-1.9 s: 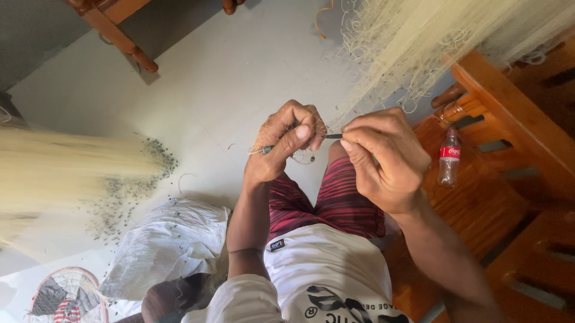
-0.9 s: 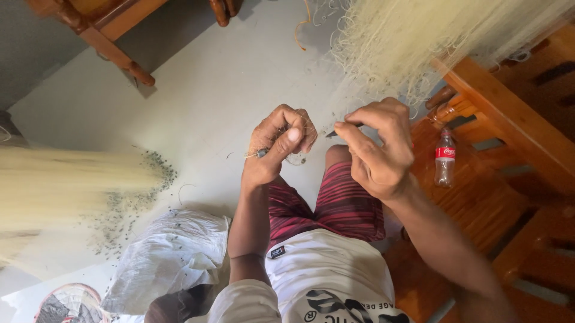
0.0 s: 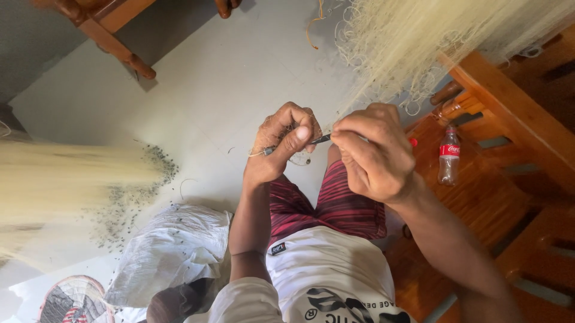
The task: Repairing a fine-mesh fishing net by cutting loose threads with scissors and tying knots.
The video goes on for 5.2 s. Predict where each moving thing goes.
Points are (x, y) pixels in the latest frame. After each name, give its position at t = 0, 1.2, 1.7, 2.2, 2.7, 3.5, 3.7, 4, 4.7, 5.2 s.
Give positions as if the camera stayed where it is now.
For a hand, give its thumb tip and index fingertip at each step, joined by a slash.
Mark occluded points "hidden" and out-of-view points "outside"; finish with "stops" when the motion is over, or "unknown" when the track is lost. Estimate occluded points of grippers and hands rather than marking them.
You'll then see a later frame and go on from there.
dark netting needle: (323, 138) (356, 154) (348, 188) (377, 199) (400, 181) (357, 121) (340, 127) (345, 138) (304, 155) (334, 147)
pale yellow fine-mesh fishing net: (411, 43) (416, 43) (407, 44) (405, 44) (416, 34) (426, 30) (420, 30) (414, 32) (413, 38) (430, 39)
left hand: (306, 130)/(309, 138) (291, 130)/(297, 140) (268, 126)/(287, 146) (261, 131)/(279, 147) (248, 147)/(278, 154) (269, 156)/(275, 152) (268, 159)/(275, 152) (307, 148)/(277, 151) (307, 147)/(292, 151) (321, 146)/(291, 160)
right hand: (344, 134)/(328, 135) (337, 156)/(335, 149) (325, 191)/(317, 188) (349, 210)/(345, 203) (372, 192)/(365, 184) (361, 105)/(359, 120) (353, 107)/(353, 123) (369, 118)/(359, 136) (309, 159)/(299, 137) (276, 212)/(274, 216)

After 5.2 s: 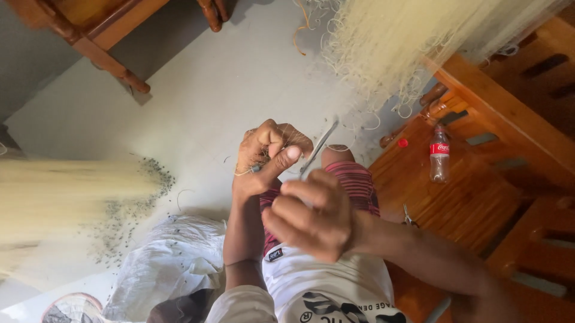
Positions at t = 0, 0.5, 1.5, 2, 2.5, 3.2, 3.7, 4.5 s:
dark netting needle: (318, 147) (317, 144) (280, 205) (275, 302) (261, 285) (299, 198) (326, 134) (347, 209)
left hand: (307, 148)/(279, 162) (305, 150)/(277, 163) (291, 143)/(266, 153) (281, 137)/(279, 134) (268, 151)/(276, 160) (298, 143)/(274, 159) (297, 142)/(277, 160) (302, 143)/(283, 160)
right hand: (265, 212)/(264, 217) (306, 167)/(284, 170) (273, 236)/(273, 240) (277, 296)/(268, 290) (265, 279)/(252, 274) (311, 237)/(306, 238) (333, 137)/(332, 134) (353, 284)/(340, 247)

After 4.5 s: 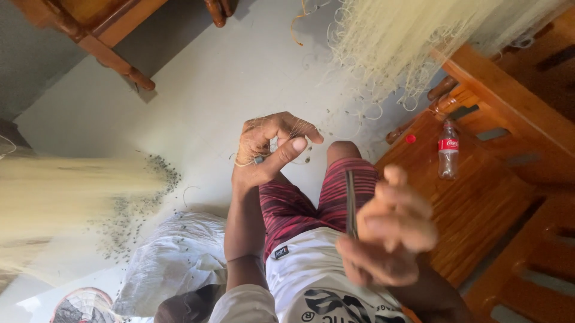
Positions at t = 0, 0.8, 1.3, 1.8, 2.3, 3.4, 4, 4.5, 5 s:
dark netting needle: (351, 206) (348, 200) (343, 205) (328, 206) (350, 194) (390, 167) (385, 145) (391, 140) (403, 138)
pale yellow fine-mesh fishing net: (402, 39) (408, 43) (391, 47) (374, 57) (368, 59) (393, 49) (424, 42) (435, 39) (436, 33)
left hand: (305, 139)/(286, 156) (296, 158)/(292, 169) (298, 169)/(291, 179) (296, 173)/(286, 184) (297, 173)/(276, 185) (277, 155)/(265, 165) (294, 115)/(289, 135) (318, 86)/(344, 87) (351, 114)/(359, 109)
right hand: (357, 284)/(344, 246) (327, 191)/(319, 183) (320, 196)/(312, 189) (308, 189)/(300, 188) (330, 189)/(322, 189) (357, 172)/(349, 165) (351, 138)/(350, 133) (363, 133)/(361, 130) (376, 132)/(375, 129)

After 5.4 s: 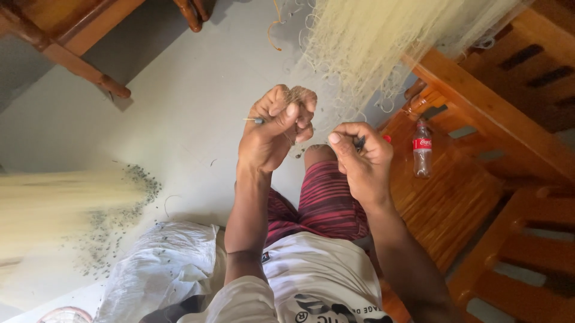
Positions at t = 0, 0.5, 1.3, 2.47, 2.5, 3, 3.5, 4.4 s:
dark netting needle: (358, 142) (351, 140) hidden (279, 142) (277, 142) (272, 142) (274, 145) (300, 156)
pale yellow fine-mesh fishing net: (379, 39) (362, 36) (365, 40) (323, 63) (321, 63) (316, 65) (336, 61) (341, 63)
left hand: (300, 106)/(276, 118) (291, 104)/(267, 122) (296, 123)/(256, 135) (249, 121)/(228, 140) (248, 122)/(228, 141) (249, 127)/(226, 144) (266, 124)/(245, 141) (266, 116)/(247, 134)
right hand: (333, 136)/(332, 133) (326, 135)/(324, 133) (285, 182)/(275, 176) (290, 145)/(285, 133) (289, 145)/(285, 133) (283, 143)/(277, 132) (286, 148)/(288, 135) (308, 154)/(303, 145)

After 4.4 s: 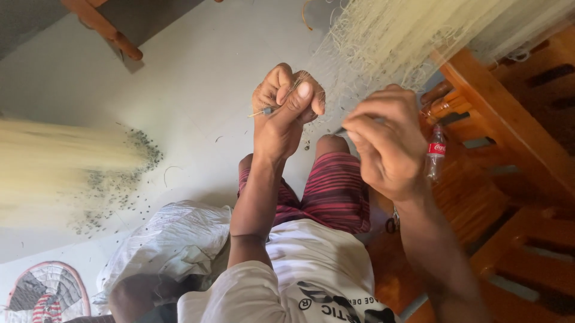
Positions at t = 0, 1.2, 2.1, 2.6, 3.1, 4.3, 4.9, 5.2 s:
dark netting needle: (341, 131) (336, 111) hidden hidden hidden hidden (353, 147) (342, 140)
pale yellow fine-mesh fishing net: (404, 38) (401, 35) (408, 31) (408, 33) (404, 32) (385, 43) (392, 45) (397, 45)
left hand: (310, 85)/(284, 102) (318, 117)/(284, 102) (339, 113)/(306, 108) (325, 102)/(300, 106) (321, 103)/(297, 108) (292, 113)/(275, 129) (295, 118)/(278, 133) (303, 122)/(285, 139)
right hand: (353, 130)/(346, 121) (347, 112)/(339, 100) (333, 112)/(325, 99) (404, 121)/(398, 108) (340, 143)/(334, 136) (340, 157)/(337, 148) (357, 148)/(353, 137) (349, 144)/(344, 132)

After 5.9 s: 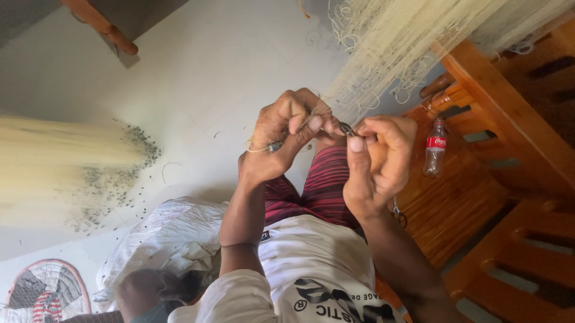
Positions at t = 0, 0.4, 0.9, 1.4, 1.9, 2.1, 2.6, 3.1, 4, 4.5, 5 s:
dark netting needle: (348, 130) (317, 178) (267, 255) (309, 199) (340, 157) (339, 150) (339, 153) (337, 156) (339, 155) (342, 152) (346, 164)
pale yellow fine-mesh fishing net: (401, 34) (413, 30) (426, 28) (413, 27) (408, 31) (407, 31) (408, 30) (410, 31) (411, 32) (409, 32) (404, 32)
left hand: (323, 120)/(303, 138) (333, 118)/(307, 134) (328, 130)/(295, 125) (323, 114)/(288, 124) (330, 122)/(297, 129) (338, 130)/(300, 132) (343, 126)/(301, 132) (337, 124)/(301, 132) (335, 128)/(298, 135) (327, 120)/(293, 130) (326, 124)/(291, 124)
right hand: (358, 135)/(369, 116) (346, 136)/(357, 128) (280, 250)/(267, 236) (292, 247)/(282, 239) (347, 169)/(347, 145) (344, 161)/(343, 137) (344, 155)/(343, 132) (341, 160)/(340, 137) (343, 159)/(346, 136) (347, 160)/(345, 143) (352, 177)/(344, 155)

